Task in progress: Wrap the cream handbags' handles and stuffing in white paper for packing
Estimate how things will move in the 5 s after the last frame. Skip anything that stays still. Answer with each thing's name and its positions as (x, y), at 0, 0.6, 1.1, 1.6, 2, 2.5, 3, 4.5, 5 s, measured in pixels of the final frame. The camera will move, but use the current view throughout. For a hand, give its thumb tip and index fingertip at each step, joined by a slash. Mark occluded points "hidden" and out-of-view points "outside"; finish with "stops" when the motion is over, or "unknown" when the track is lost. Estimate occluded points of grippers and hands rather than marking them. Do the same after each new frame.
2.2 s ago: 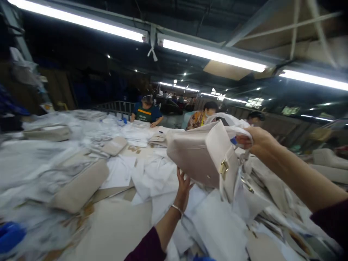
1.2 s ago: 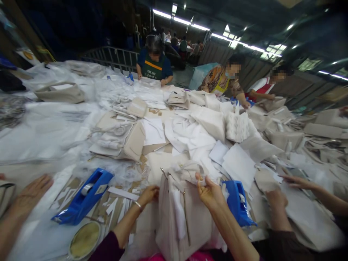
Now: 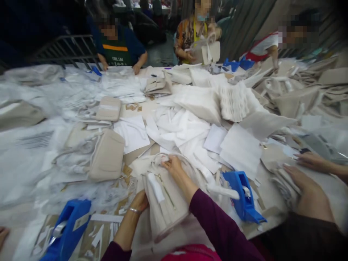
cream handbag with wrapped straps: (166, 199) (167, 193) (168, 190) stops
left hand: (147, 182)/(152, 183) (153, 194)/(150, 186) (175, 220)/(175, 211) (202, 192)/(201, 184) (123, 152)/(131, 152) (131, 142)/(145, 139) (86, 163)/(91, 182) unknown
right hand: (168, 156)/(167, 155) (189, 182)/(192, 170) (202, 220)/(201, 195) (203, 190)/(197, 185) (195, 142)/(198, 144) (154, 165)/(147, 184) (184, 150)/(171, 157) (232, 215)/(215, 190) (228, 156)/(228, 148)

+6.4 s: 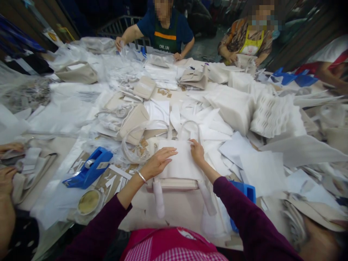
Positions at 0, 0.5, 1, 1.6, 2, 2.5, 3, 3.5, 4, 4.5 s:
left hand: (173, 161)/(180, 154) (173, 177)/(177, 166) (170, 180)/(173, 169) (167, 178)/(172, 169) (211, 195)/(213, 189) (201, 189)/(201, 182) (193, 187)/(194, 176) (202, 189)/(192, 170) (210, 173)/(212, 166) (207, 158)/(208, 157)
right hand: (193, 147)/(190, 142) (191, 147)/(189, 139) (185, 157)/(185, 149) (220, 155)/(216, 144) (210, 167)/(204, 155) (207, 193)/(201, 205) (204, 188)/(192, 183) (214, 184)/(208, 185) (204, 192)/(203, 197) (201, 176)/(197, 176)

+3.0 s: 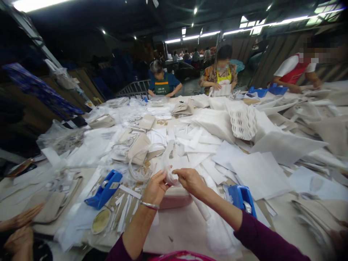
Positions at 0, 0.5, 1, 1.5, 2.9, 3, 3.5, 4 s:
left hand: (168, 172)/(170, 167) (172, 172)/(169, 164) (173, 159)/(180, 158) (174, 153)/(180, 155) (178, 150)/(180, 154) (178, 151)/(180, 156) (178, 153)/(179, 158) (177, 156)/(178, 161)
right hand: (180, 176)/(172, 175) (181, 168)/(179, 171) (176, 175)/(177, 180) (177, 169)/(176, 170) (179, 164)/(179, 166) (179, 166)/(178, 168) (179, 167)/(179, 167) (177, 170)/(177, 171)

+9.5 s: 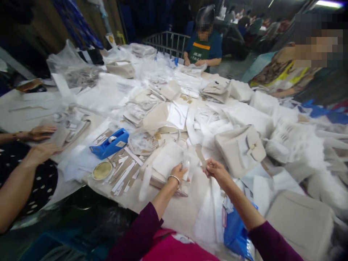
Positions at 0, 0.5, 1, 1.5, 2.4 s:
narrow brown paper strip: (201, 157) (196, 173) (192, 171) (192, 172) (198, 170)
right hand: (205, 166)/(206, 167) (203, 176)/(204, 178) (195, 171)/(197, 174) (194, 171)/(199, 172) (198, 175)/(195, 169)

